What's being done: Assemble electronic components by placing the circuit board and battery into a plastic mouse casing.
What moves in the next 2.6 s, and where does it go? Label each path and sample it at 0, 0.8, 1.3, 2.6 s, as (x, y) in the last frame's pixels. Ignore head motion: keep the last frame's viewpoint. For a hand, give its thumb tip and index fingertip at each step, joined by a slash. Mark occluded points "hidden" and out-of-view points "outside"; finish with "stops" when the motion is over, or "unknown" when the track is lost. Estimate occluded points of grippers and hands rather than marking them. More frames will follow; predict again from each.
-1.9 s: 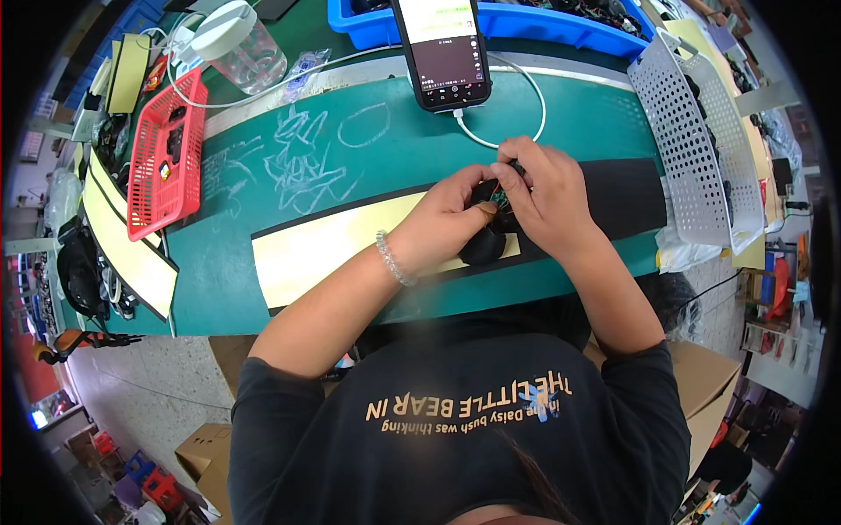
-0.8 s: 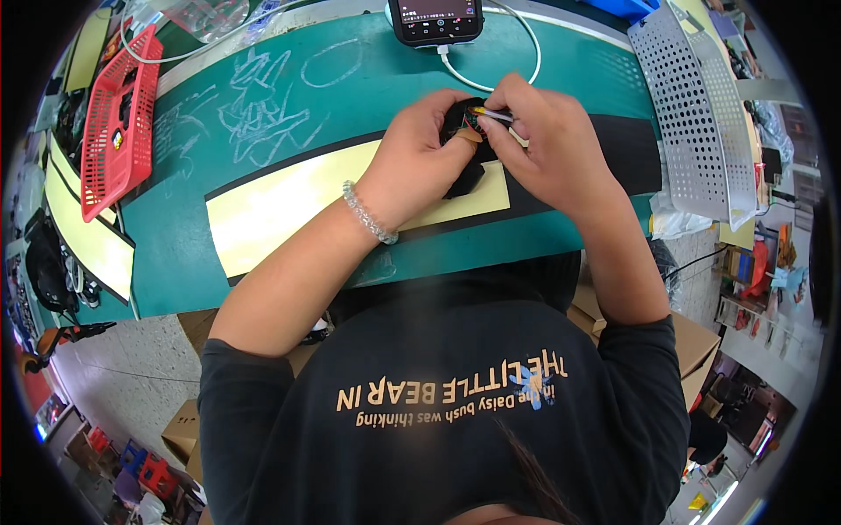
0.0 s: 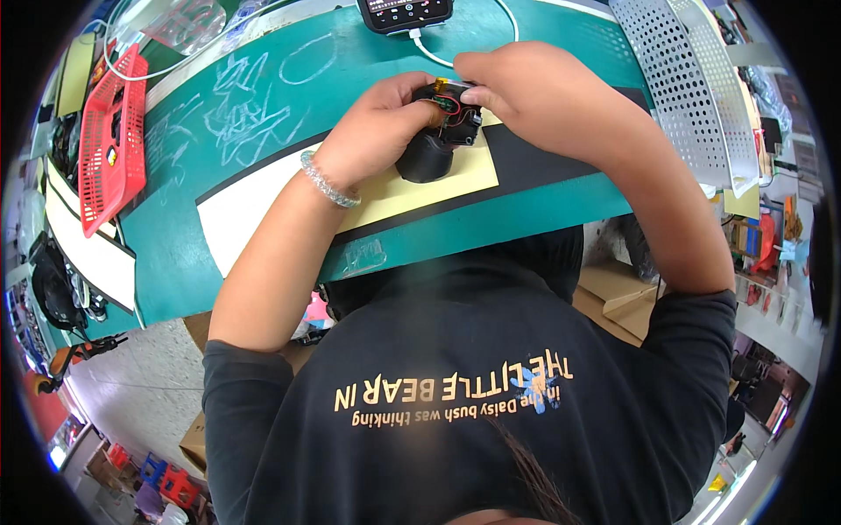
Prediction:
black mouse casing with wired circuit board and battery: (444, 121) (441, 115) (470, 114) (461, 92)
left hand: (440, 113)/(455, 96) (442, 110)/(450, 92) (452, 123)/(454, 91) (460, 91)/(457, 76)
right hand: (474, 93)/(478, 81) (468, 97)/(485, 83) (480, 117)/(472, 92) unknown

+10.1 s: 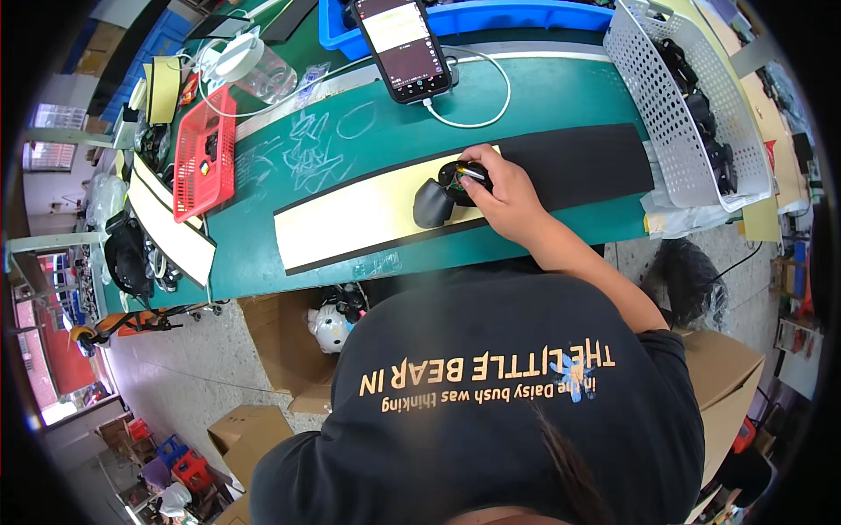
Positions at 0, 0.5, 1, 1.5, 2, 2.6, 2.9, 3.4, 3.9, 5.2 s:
black mouse casing with wired circuit board and battery: (459, 185) (459, 186) (461, 177) (551, 144) (731, 121) hidden hidden hidden hidden hidden
black mouse casing with wired circuit board and battery: hidden hidden hidden hidden hidden hidden hidden hidden outside (465, 136)
left hand: (337, 383)/(338, 384) (344, 385)/(346, 384) (346, 391)/(349, 391) (382, 322)/(385, 323) unknown
right hand: (467, 179)/(467, 162) (467, 180)/(467, 164) (470, 170)/(467, 154) (574, 147)/(558, 118) (740, 121)/(736, 109) (563, 6)/outside (483, 10)/outside (475, 7)/outside outside (479, 175)/(497, 144)

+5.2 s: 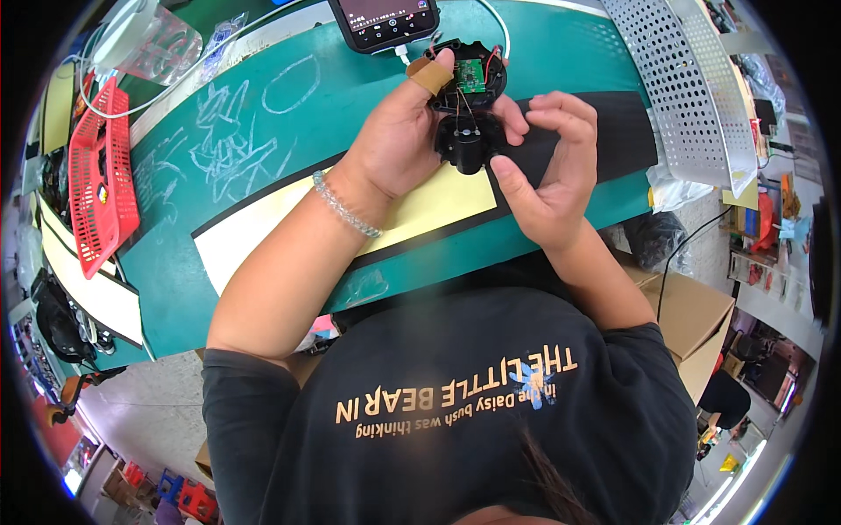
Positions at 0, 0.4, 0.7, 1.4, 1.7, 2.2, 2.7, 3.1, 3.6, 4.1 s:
black mouse casing with wired circuit board and battery: (468, 100) (466, 93) (465, 95) (505, 99) (509, 101) (488, 83) (492, 86) (469, 74) (479, 77) (489, 96)
left hand: (437, 46)/(508, 69) (436, 45)/(496, 78) (448, 56)/(479, 67) (478, 110)/(481, 87) (482, 123)/(492, 103) (449, 54)/(478, 61) (490, 88)/(490, 79) (447, 53)/(451, 40) (441, 59)/(470, 66) (492, 90)/(499, 83)
right hand: (493, 157)/(530, 118) (462, 151)/(508, 99) (456, 155)/(495, 94) (535, 102)/(558, 59) (535, 91)/(529, 38) (519, 89)/(548, 62) (523, 92)/(560, 71) (488, 107)/(524, 81) (489, 120)/(524, 81) (505, 114)/(522, 91)

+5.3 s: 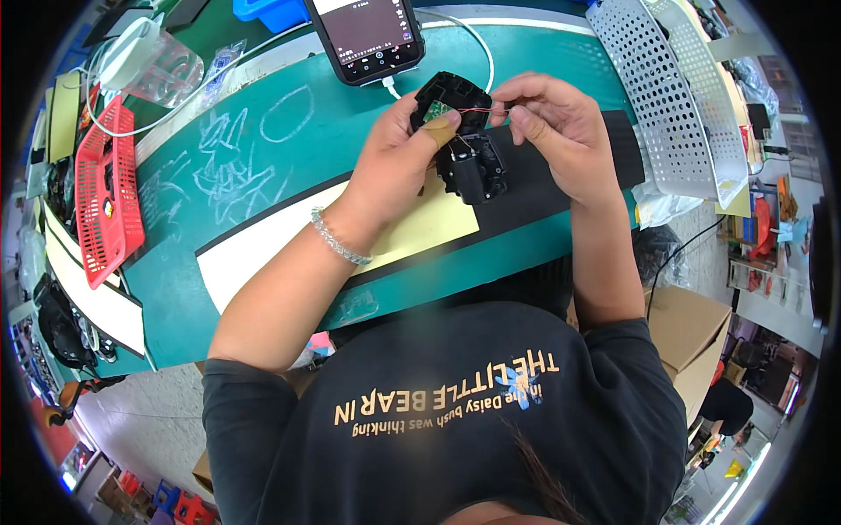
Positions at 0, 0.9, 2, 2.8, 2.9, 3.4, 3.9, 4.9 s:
black mouse casing with wired circuit board and battery: (460, 129) (469, 136) (465, 136) (470, 149) (468, 144) (455, 136) stops
left hand: (461, 117)/(473, 109) (469, 129)/(472, 121) (466, 131)/(474, 111) (475, 143)/(473, 129) (470, 132)/(466, 122) (458, 123)/(457, 109) (463, 123)/(457, 115) (457, 125)/(453, 115)
right hand: (507, 115)/(499, 97) (516, 122)/(516, 113) (480, 104)/(487, 97) (482, 122)/(473, 112) (479, 109)/(484, 96) (459, 106)/(471, 91) (467, 92)/(461, 104) (458, 107)/(471, 93)

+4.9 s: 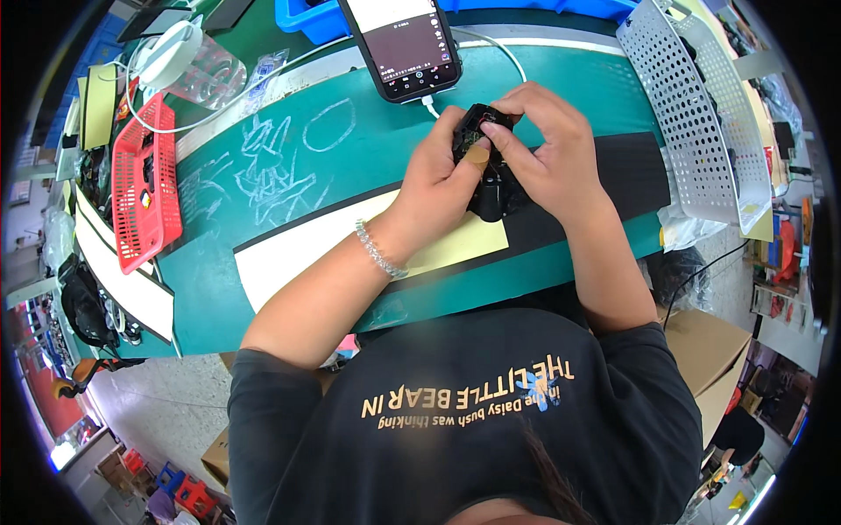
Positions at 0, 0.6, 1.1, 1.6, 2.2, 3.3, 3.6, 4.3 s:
right hand: (492, 129)/(505, 116) (494, 115)/(495, 122) (501, 117)/(503, 125) (492, 125)/(499, 112) (497, 113)/(502, 107) (493, 128)/(505, 118) (492, 129)/(506, 120) (493, 119)/(491, 127)

